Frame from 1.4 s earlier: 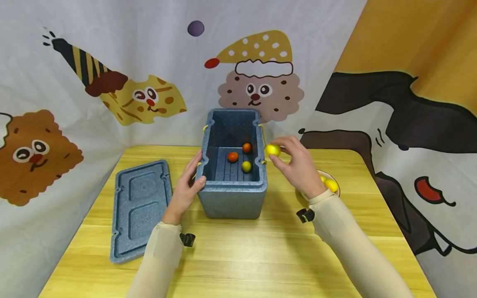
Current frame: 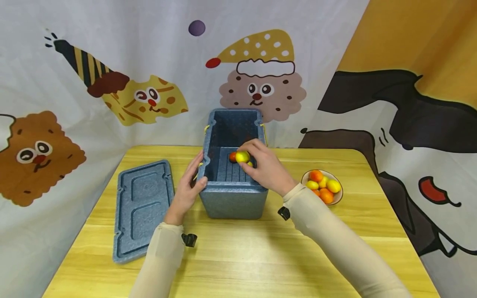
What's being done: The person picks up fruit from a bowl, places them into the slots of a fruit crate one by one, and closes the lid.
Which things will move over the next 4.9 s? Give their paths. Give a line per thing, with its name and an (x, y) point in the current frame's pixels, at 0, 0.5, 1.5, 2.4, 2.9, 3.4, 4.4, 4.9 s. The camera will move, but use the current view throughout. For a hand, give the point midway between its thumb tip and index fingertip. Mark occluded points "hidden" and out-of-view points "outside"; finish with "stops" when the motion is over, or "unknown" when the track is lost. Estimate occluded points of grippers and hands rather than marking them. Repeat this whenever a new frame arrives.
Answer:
small yellow-green fruit: (242, 156) (238, 161) hidden (243, 175) stops
right hand: (240, 159) (235, 162) (234, 163) (264, 147) (293, 147) (308, 155) (332, 182) (333, 185)

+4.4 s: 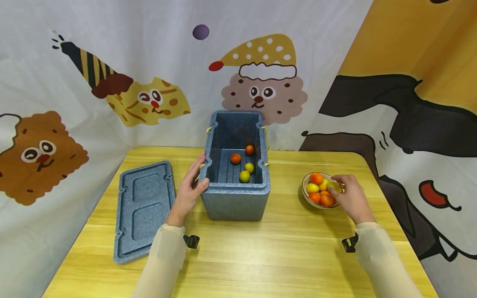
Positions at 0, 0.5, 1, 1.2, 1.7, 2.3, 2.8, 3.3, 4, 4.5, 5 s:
small bright yellow fruit: (334, 188) (334, 189) (333, 189) (333, 189) (334, 189) (336, 185) (334, 173) (317, 160) (299, 149) (280, 146) (265, 146)
right hand: (333, 184) (334, 188) (335, 190) (335, 190) (335, 189) (339, 184) (335, 173) (319, 160) (299, 149) (279, 147) (263, 147)

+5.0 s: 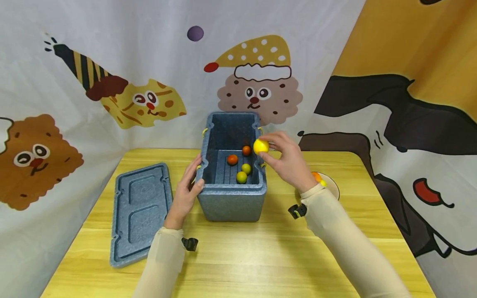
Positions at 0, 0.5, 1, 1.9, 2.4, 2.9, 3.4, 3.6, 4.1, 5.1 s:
small bright yellow fruit: (261, 147) (241, 156) (237, 163) hidden hidden hidden hidden hidden hidden hidden
right hand: (259, 147) (239, 157) (234, 165) (234, 166) (235, 165) (237, 163) (247, 156) (259, 151) (287, 151) (315, 169)

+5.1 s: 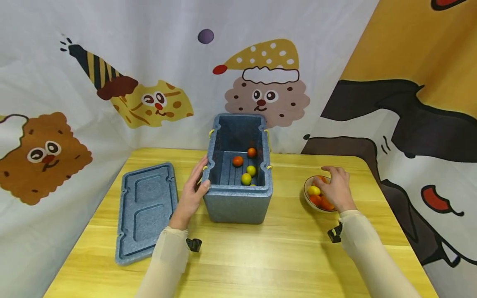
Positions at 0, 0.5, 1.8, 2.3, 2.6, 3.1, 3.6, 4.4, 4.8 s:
small orange fruit: (318, 180) (319, 182) (317, 181) (317, 181) (317, 181) (315, 173) (307, 166) (285, 158) (264, 159)
right hand: (321, 173) (321, 178) (318, 181) (318, 181) (318, 180) (317, 173) (308, 165) (284, 160) (262, 161)

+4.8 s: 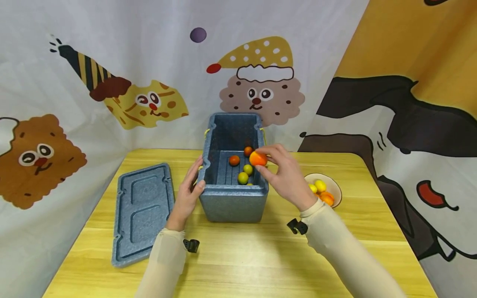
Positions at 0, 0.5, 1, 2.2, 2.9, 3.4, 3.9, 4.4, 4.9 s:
small orange fruit: (258, 159) (248, 165) (240, 170) (235, 181) stops
right hand: (257, 160) (246, 166) (239, 172) (237, 171) (239, 172) (239, 172) (252, 168) (304, 174) (320, 186)

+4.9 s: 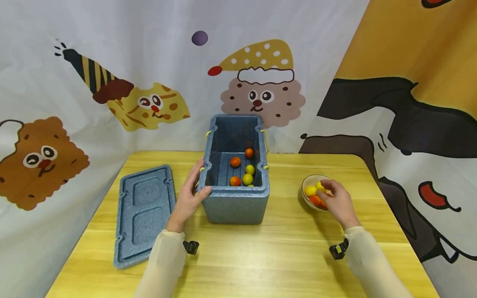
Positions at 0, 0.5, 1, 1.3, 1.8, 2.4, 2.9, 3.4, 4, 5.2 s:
small yellow fruit: (311, 190) (311, 190) (311, 190) (311, 190) (310, 189) (311, 189) (309, 188) (309, 188) (310, 187) (313, 170)
right hand: (321, 187) (319, 192) (315, 194) (314, 193) (313, 191) (314, 193) (313, 189) (311, 189) (310, 188) (313, 170)

